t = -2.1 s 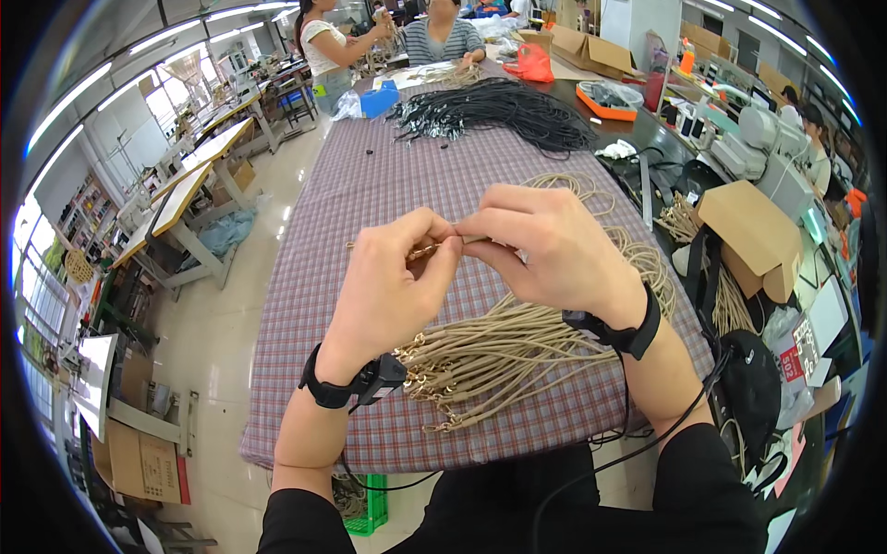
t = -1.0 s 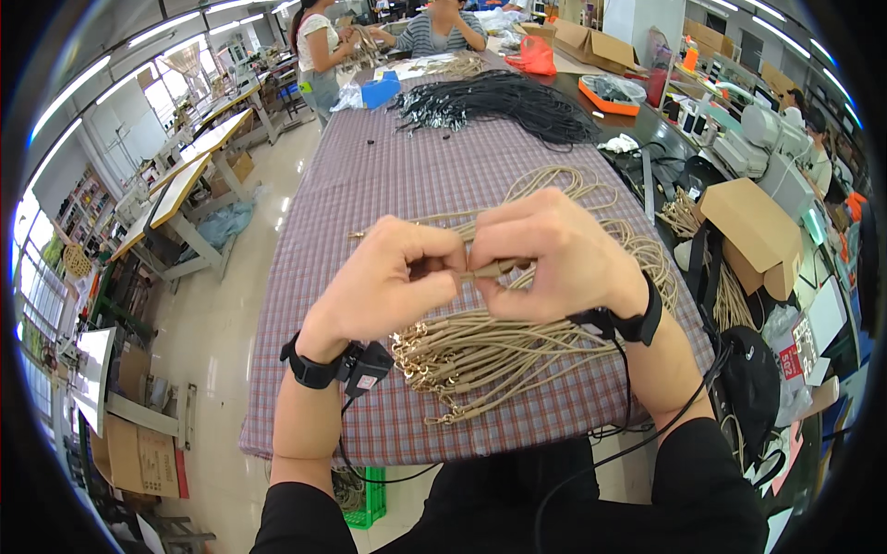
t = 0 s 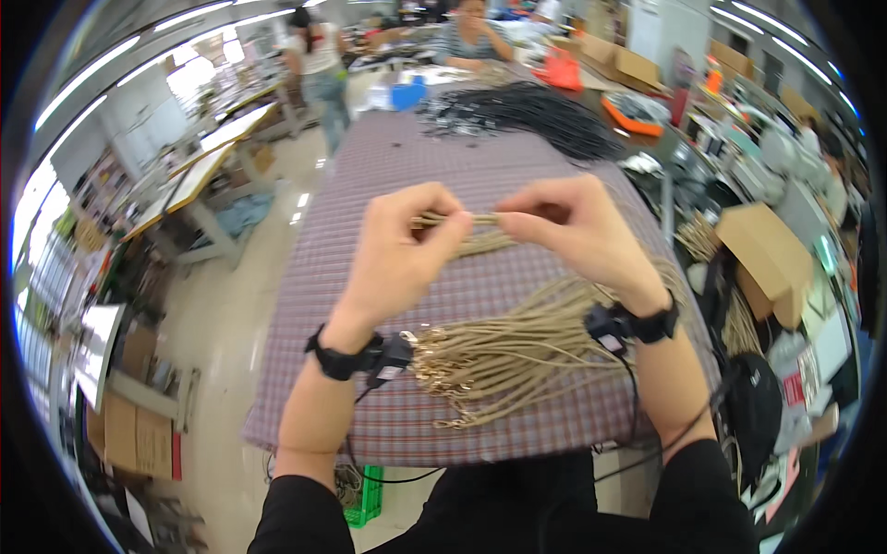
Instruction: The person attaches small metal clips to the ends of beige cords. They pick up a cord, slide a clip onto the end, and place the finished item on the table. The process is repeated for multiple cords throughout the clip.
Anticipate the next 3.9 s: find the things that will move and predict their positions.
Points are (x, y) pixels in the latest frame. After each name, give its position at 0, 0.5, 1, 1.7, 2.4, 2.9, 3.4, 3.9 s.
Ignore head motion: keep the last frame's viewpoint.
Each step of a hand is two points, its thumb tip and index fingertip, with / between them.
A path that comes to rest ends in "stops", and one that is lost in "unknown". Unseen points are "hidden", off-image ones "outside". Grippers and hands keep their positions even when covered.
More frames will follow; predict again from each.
beige cord with metal clip: (485, 219) (497, 221) (512, 222) (504, 220) (509, 223) (501, 214) (505, 223) (509, 219)
left hand: (464, 217)/(458, 230) (479, 219)/(472, 234) (482, 224)/(472, 237) (479, 220)/(470, 230) (483, 226)/(482, 236) (474, 218)/(473, 223) (481, 223)/(479, 230) (481, 217)/(484, 224)
right hand: (503, 222)/(499, 220) (511, 227)/(510, 227) (507, 231)/(510, 227) (509, 226)/(514, 225) (504, 230)/(501, 230) (513, 220)/(515, 224) (516, 227)/(523, 229) (522, 222)/(525, 225)

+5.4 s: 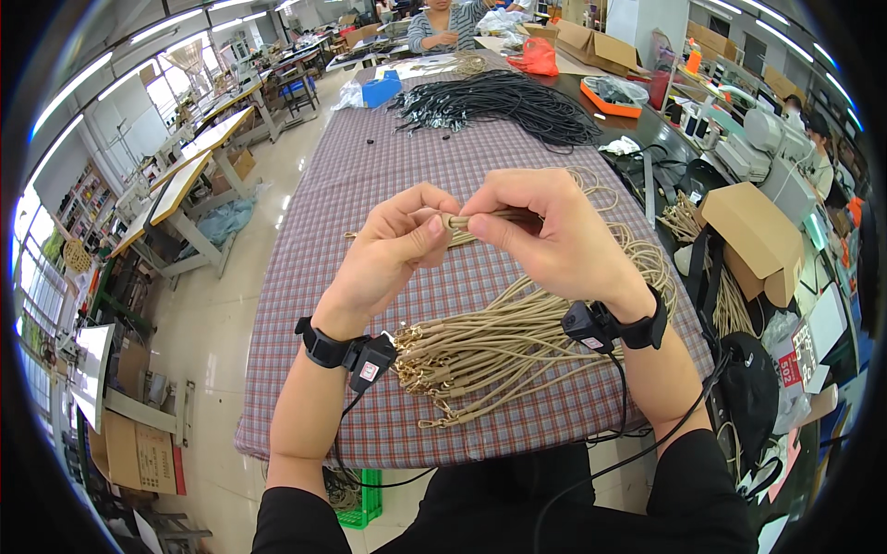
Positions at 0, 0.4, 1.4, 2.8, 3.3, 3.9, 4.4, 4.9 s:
beige cord with metal clip: (464, 222) (467, 209) (492, 210) (502, 186) (525, 307) hidden hidden hidden
left hand: (440, 219)/(455, 216) (446, 218)/(449, 215) (454, 224)/(453, 228) (411, 201)/(406, 209) (452, 326)/(439, 317) (411, 278)/(401, 267) (413, 264)/(413, 261) (423, 251)/(436, 237)
right hand: (475, 226)/(472, 223) (479, 214)/(483, 217) (477, 221)/(478, 221) (580, 167)/(587, 175) (570, 208)/(561, 184) (505, 274)/(492, 244) (486, 280)/(469, 245) (491, 228)/(494, 228)

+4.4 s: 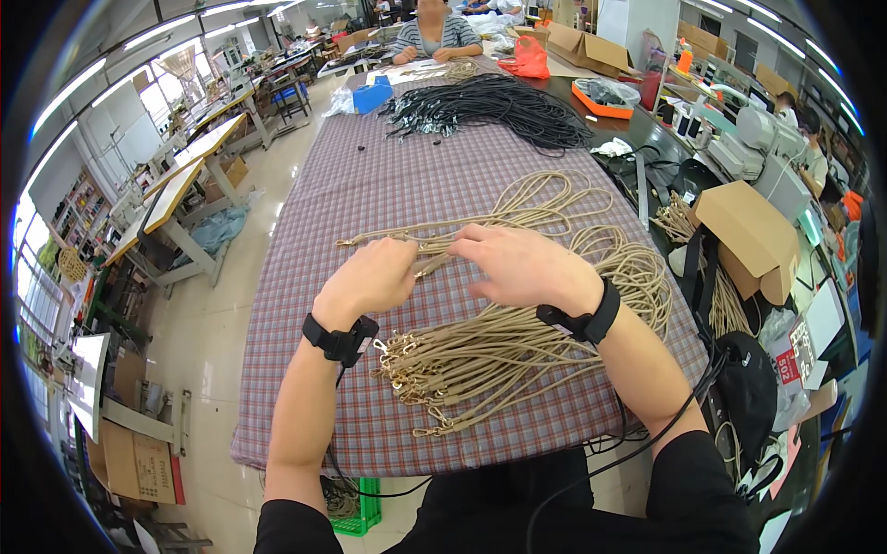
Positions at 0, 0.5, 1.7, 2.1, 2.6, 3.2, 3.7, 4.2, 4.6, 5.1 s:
beige cord with metal clip: (435, 245) (450, 237) (443, 221) (453, 225) (469, 222) (496, 193) (473, 214) (469, 228) (471, 222) (457, 260)
left hand: (403, 272)/(403, 269) (412, 259)/(425, 244) (426, 228)/(429, 219) (436, 228)/(429, 231) (441, 219)/(444, 221) (467, 224)/(455, 222) (440, 227)/(443, 223) (435, 231)/(445, 227) (437, 233)/(442, 214) (416, 282)/(421, 264)
right hand: (477, 286)/(459, 252) (480, 234)/(484, 234) (462, 231)/(464, 225) (473, 229)/(473, 224) (476, 233)/(476, 220) (514, 192)/(511, 189) (474, 222)/(474, 218) (471, 240)/(468, 233) (481, 234)/(480, 231) (494, 268)/(492, 263)

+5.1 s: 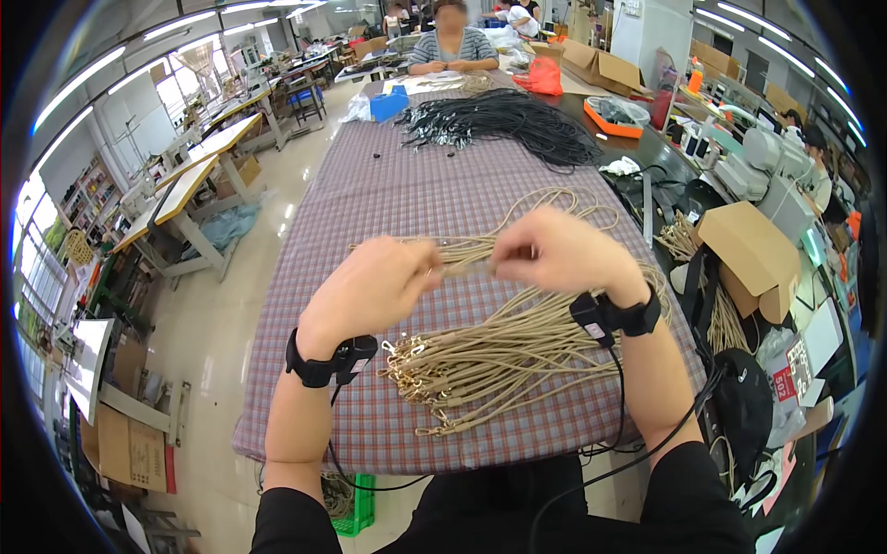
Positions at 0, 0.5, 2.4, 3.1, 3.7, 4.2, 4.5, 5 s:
beige cord with metal clip: hidden (444, 239) (506, 227) (479, 210) (481, 218) (488, 217) (489, 220) (481, 225)
left hand: (429, 287)/(434, 270) (414, 272)/(414, 250) (443, 212)/(446, 204) (416, 213)/(422, 185) (444, 230)/(445, 228) (440, 226)/(447, 230) stops
right hand: (503, 277)/(501, 273) (491, 316)/(476, 284) (551, 247)/(522, 129) (531, 214)/(533, 180) (477, 228)/(472, 213) (482, 230)/(476, 220) (478, 234)/(477, 224) (466, 237)/(466, 214)

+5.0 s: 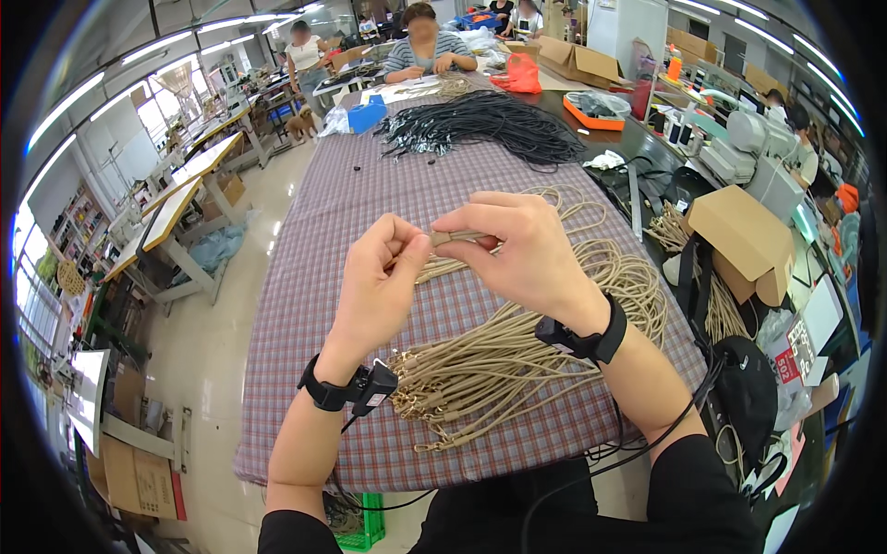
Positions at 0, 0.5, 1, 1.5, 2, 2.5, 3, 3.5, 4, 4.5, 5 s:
beige cord with metal clip: (462, 235) (459, 242) (452, 242) (438, 252) (436, 253) (437, 242) (437, 248) (440, 240) (447, 252) (445, 259) (459, 248)
left hand: (424, 237)/(427, 246) (430, 241)/(437, 245) (424, 244)/(426, 259) (426, 248)/(424, 257) (431, 250)/(422, 267) (421, 248)/(424, 255) (427, 245)/(427, 257) (423, 246)/(423, 238) (429, 257)/(431, 252) (424, 258)/(435, 252) (424, 259)/(427, 253)
right hand: (446, 250)/(445, 226) (441, 257)/(438, 238) (443, 256)/(448, 248) (439, 249)/(441, 262) (442, 256)/(447, 261) (450, 242)/(450, 247) (442, 250)/(440, 249) (449, 248)/(450, 267) (454, 260)/(455, 259) (454, 267)/(447, 265) (447, 264)/(449, 261)

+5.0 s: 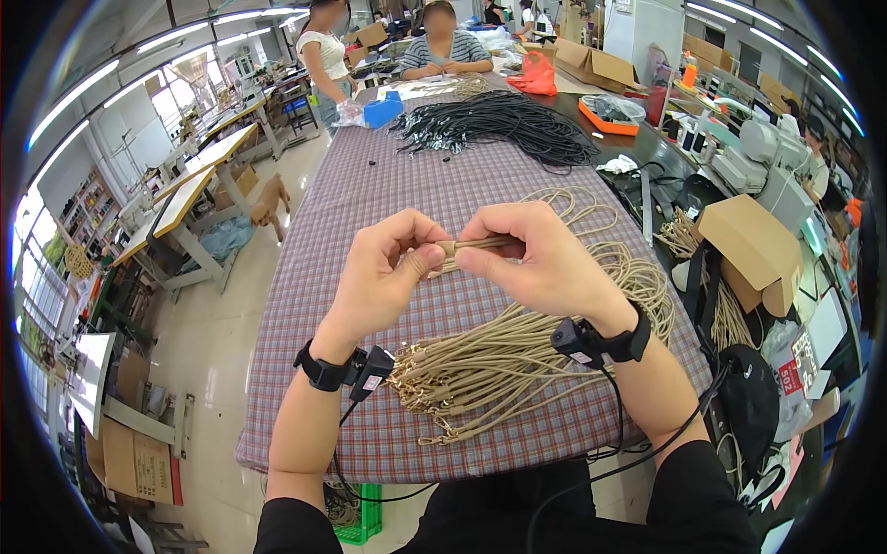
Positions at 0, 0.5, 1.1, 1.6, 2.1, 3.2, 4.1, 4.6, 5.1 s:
beige cord with metal clip: (474, 242) (467, 240) (462, 252) (497, 316) hidden hidden hidden hidden hidden
beige cord with metal clip: hidden hidden hidden (474, 251) (471, 247) (485, 219) (480, 228) (486, 239) (492, 229)
left hand: (439, 253)/(442, 246) (442, 248)/(448, 242) (441, 253)/(447, 247) (417, 325)/(432, 299) (405, 257)/(417, 228) (436, 232)/(443, 229) (454, 239)/(457, 245) stops
right hand: (463, 257)/(464, 255) (469, 248)/(469, 250) (472, 258)/(469, 254) (594, 233)/(600, 214) (543, 244)/(539, 209) (529, 222)/(527, 211) (471, 237)/(479, 226) (469, 252)/(472, 236) (482, 241)/(482, 231)

